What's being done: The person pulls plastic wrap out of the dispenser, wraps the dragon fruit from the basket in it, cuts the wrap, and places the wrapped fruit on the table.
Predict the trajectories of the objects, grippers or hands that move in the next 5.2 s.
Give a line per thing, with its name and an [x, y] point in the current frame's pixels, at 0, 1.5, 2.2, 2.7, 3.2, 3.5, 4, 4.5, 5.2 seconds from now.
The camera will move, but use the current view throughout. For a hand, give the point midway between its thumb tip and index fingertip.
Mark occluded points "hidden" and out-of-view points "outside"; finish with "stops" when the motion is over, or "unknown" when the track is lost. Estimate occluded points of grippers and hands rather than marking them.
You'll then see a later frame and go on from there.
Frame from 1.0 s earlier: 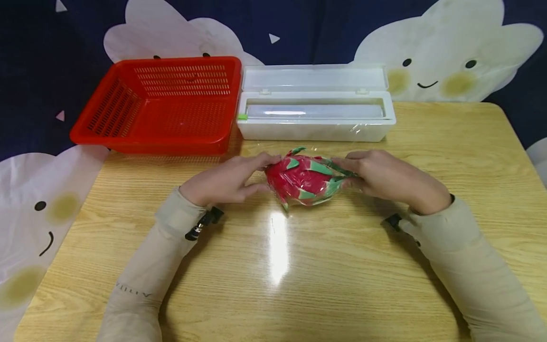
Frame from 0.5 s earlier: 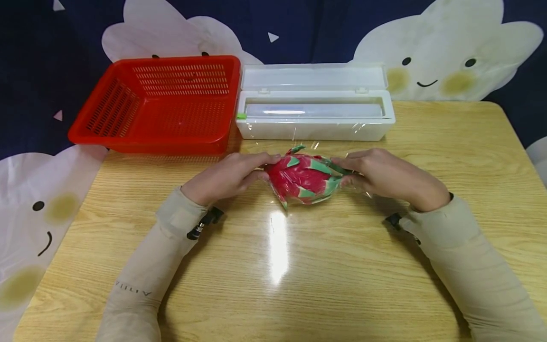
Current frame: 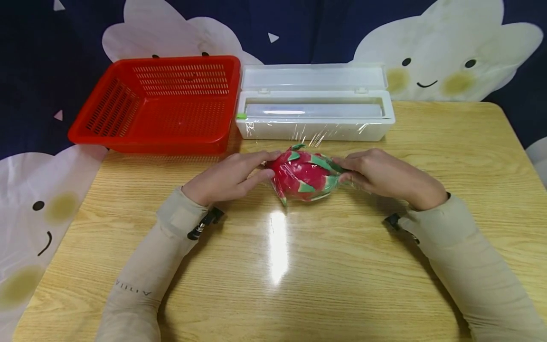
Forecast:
left hand: [281, 170] [279, 171] [280, 172] [278, 173] [277, 173] [276, 175] [276, 177] [276, 179] [275, 182]

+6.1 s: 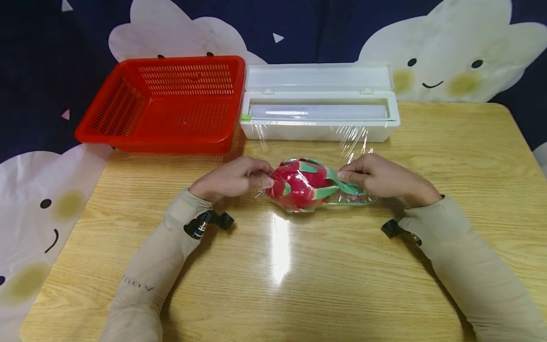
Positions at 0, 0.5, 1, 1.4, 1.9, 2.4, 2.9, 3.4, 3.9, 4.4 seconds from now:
left hand: [276, 182] [276, 185] [275, 186] [275, 184] [276, 172] [277, 161] [290, 179] [292, 188] [291, 187] [287, 180]

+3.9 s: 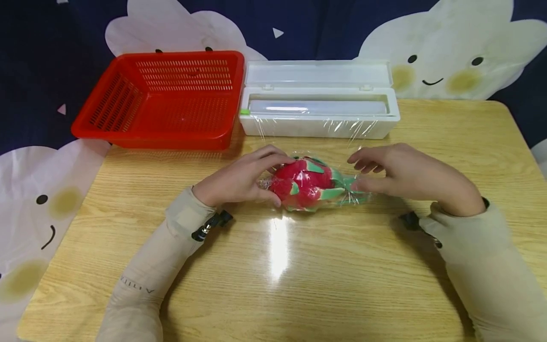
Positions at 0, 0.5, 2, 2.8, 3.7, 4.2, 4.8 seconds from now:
pink and green dragon fruit: [308, 183] [305, 177] [304, 170] [305, 167] [304, 169] [304, 172] [304, 175]
left hand: [290, 184] [287, 177] [282, 165] [282, 161] [281, 163] [281, 167] [280, 170]
right hand: [351, 177] [338, 181] [335, 170] [335, 167] [336, 171] stops

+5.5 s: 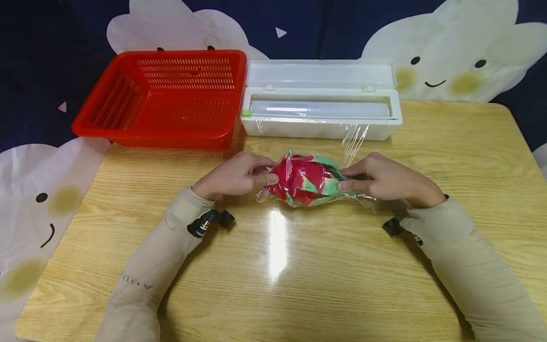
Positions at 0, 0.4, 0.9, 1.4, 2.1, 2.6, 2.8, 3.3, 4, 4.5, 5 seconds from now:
left hand: [282, 176] [282, 177] [281, 180] [280, 180] [282, 166] [284, 174] [279, 175] [277, 173] [271, 177] [289, 171] [301, 190]

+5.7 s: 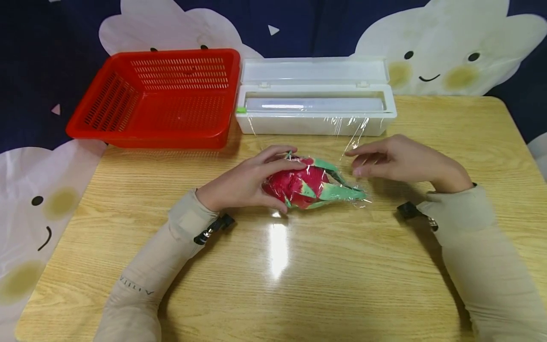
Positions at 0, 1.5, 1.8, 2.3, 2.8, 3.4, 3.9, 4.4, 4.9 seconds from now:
left hand: [299, 189] [302, 191] [304, 191] [305, 188] [285, 150] [259, 130] [251, 121] [255, 114] [256, 117]
right hand: [353, 166] [377, 123] [376, 122] [381, 116] [378, 116] [379, 115] [378, 117] [376, 119] [372, 120]

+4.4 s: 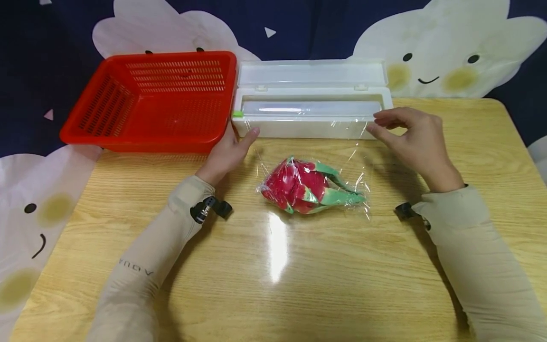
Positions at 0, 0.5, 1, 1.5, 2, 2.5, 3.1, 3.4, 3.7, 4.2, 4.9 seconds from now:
right hand: [374, 122] [371, 124] [360, 123] [345, 121] [319, 110] [286, 103] [250, 111] [240, 114] [238, 113] [247, 113] [251, 114]

